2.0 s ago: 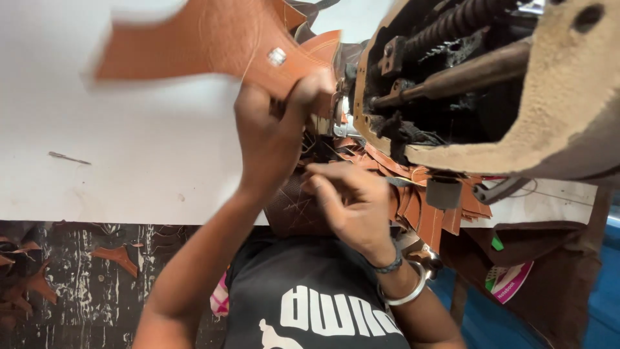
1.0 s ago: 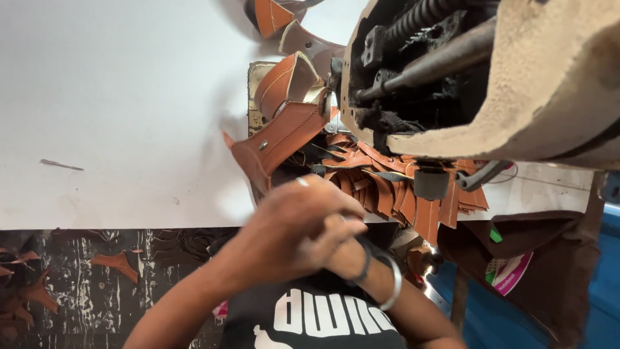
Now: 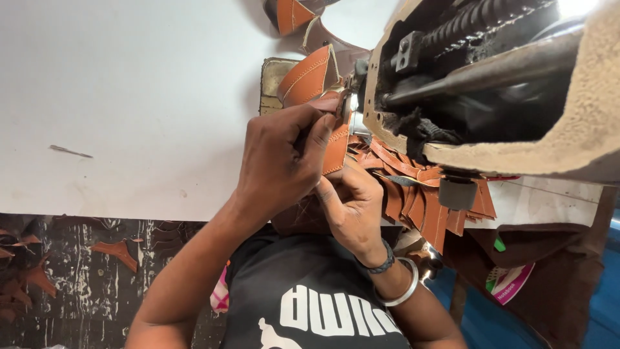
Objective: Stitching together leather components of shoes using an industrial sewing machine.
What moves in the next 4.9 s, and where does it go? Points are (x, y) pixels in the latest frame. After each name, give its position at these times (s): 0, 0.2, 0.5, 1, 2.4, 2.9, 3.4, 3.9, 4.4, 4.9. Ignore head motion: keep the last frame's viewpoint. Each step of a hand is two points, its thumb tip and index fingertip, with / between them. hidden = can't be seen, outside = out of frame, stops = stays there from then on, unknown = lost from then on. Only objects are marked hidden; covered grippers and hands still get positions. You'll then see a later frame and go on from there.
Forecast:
brown leather sandal upper: (331, 143) (335, 136) (340, 105) (281, 67) stops
brown leather sandal upper: hidden hidden hidden hidden (278, 63) (286, 30) (252, 48) (308, 119) (307, 114) (334, 135)
left hand: (329, 115)/(331, 110) (331, 103)/(332, 108) (338, 70)/(328, 94) (322, 116)/(316, 108) (326, 126)/(319, 107) (337, 87)/(324, 78) (320, 87)/(317, 83) (353, 204)/(342, 192) (350, 187)/(339, 175) (331, 139)/(322, 142)
right hand: (317, 178)/(318, 186) (317, 168)/(319, 174) (325, 149)/(318, 145) (416, 191)/(430, 192) (339, 170)/(348, 148) (352, 151)/(354, 132) (301, 195)/(297, 170) (314, 257)/(312, 191) (361, 225)/(330, 178) (340, 167)/(320, 178)

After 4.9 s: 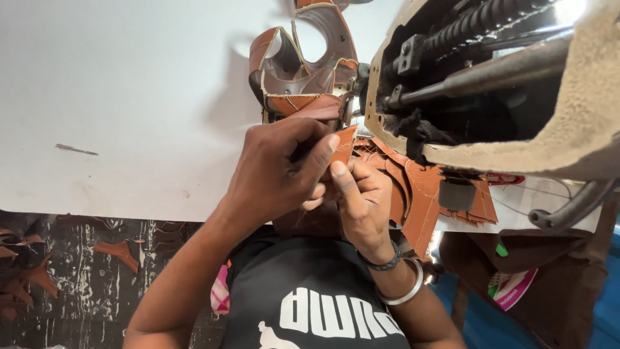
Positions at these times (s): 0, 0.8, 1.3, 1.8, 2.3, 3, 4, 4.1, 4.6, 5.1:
brown leather sandal upper: (334, 136) (334, 129) (340, 69) (269, 66) stops
brown leather sandal upper: hidden hidden hidden (403, 202) (324, 215) (276, 69) (290, 20) (276, 24) (300, 151) (316, 137)
left hand: (331, 139)/(322, 143) (332, 98)/(334, 98) (341, 71)/(329, 51) (364, 195)/(371, 175) (357, 193)/(348, 167) (326, 128)/(318, 110) (336, 68)/(322, 54) (329, 72)/(314, 66) (376, 213)/(378, 219) (349, 177)/(344, 177)
right hand: (340, 168)/(320, 178) (324, 161)/(317, 167) (359, 181)/(371, 157) (431, 213)/(444, 204) (354, 253)/(372, 241) (338, 171)/(343, 150) (345, 159)/(345, 143) (335, 168)/(336, 152) (301, 240)/(288, 197) (350, 187)/(349, 183)

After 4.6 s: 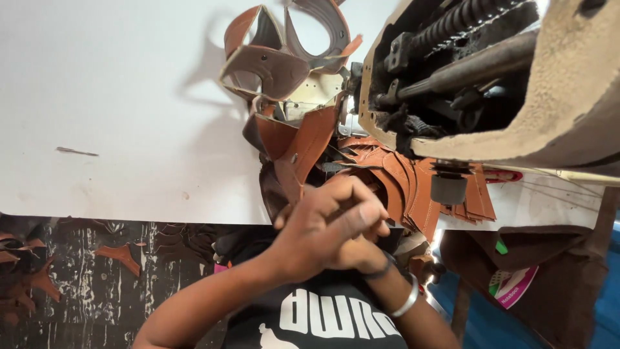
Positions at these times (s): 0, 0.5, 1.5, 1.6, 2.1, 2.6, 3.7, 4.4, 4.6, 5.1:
brown leather sandal upper: (295, 150) (312, 135) (331, 141) (331, 140) (334, 83) (339, 40) stops
brown leather sandal upper: hidden hidden hidden hidden hidden hidden (277, 61) (298, 27) (264, 39) (283, 151)
left hand: (369, 209)/(372, 215) (342, 174)/(338, 174) (325, 122)/(324, 125) (324, 115)/(325, 118) (334, 65)/(331, 76) (356, 185)/(357, 175) (328, 122)/(326, 107) (335, 70)/(329, 68) (325, 76)/(322, 75) (369, 234)/(370, 239)
right hand: (297, 237)/(284, 196) (345, 185)/(344, 181) (315, 180)/(317, 183) (315, 174)/(317, 178) (333, 160)/(331, 149) (416, 172)/(423, 170) (344, 170)/(347, 150) (336, 169)/(336, 152) (311, 183)/(309, 166) (310, 247)/(308, 209)

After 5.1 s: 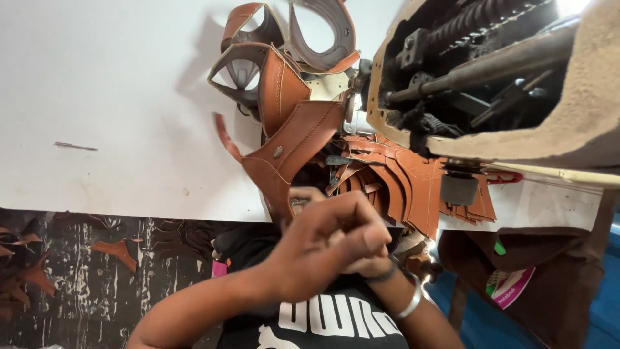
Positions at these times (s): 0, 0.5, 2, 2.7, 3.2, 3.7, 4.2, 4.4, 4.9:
brown leather sandal upper: (286, 147) (313, 121) (336, 62) (281, 71) stops
brown leather sandal upper: hidden hidden hidden (293, 158) (278, 54) (283, 28) (237, 90) (284, 148) (314, 133)
left hand: (374, 233)/(373, 238) (341, 167)/(332, 170) (332, 99)/(337, 76) (350, 173)/(350, 160) (330, 120)/(328, 117) (334, 82)/(333, 88) (306, 102)/(306, 98) (312, 152)/(342, 177) (360, 241)/(352, 208)
right hand: (311, 245)/(309, 206) (346, 182)/(344, 186) (373, 159)/(391, 150) (362, 214)/(390, 174) (339, 167)/(348, 149) (343, 162)/(348, 145) (290, 199)/(291, 169) (279, 225)/(262, 179) (346, 226)/(334, 191)

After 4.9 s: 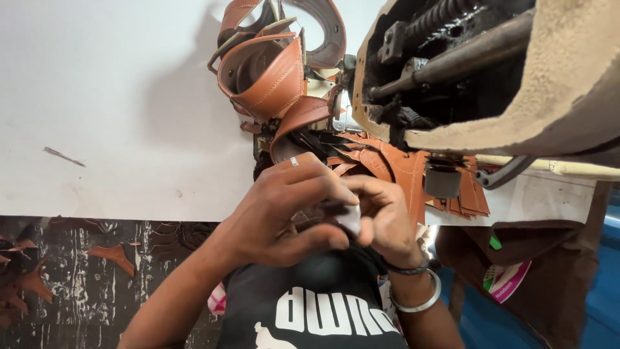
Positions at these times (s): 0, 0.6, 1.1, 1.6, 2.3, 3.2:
brown leather sandal upper: (305, 131) (325, 147) (327, 138) (332, 94) (295, 101) (295, 101)
brown leather sandal upper: hidden hidden hidden hidden (387, 191) (266, 66)
left hand: (351, 235)/(343, 203) (322, 122)/(301, 147) (322, 111)/(326, 105) (325, 68)/(326, 80) (343, 181)/(345, 168) (315, 120)/(316, 116)
right hand: (340, 222)/(328, 189) (313, 177)/(306, 185) (312, 169)/(307, 174) (314, 142)/(305, 136) (428, 191)/(432, 187) (339, 168)/(344, 147)

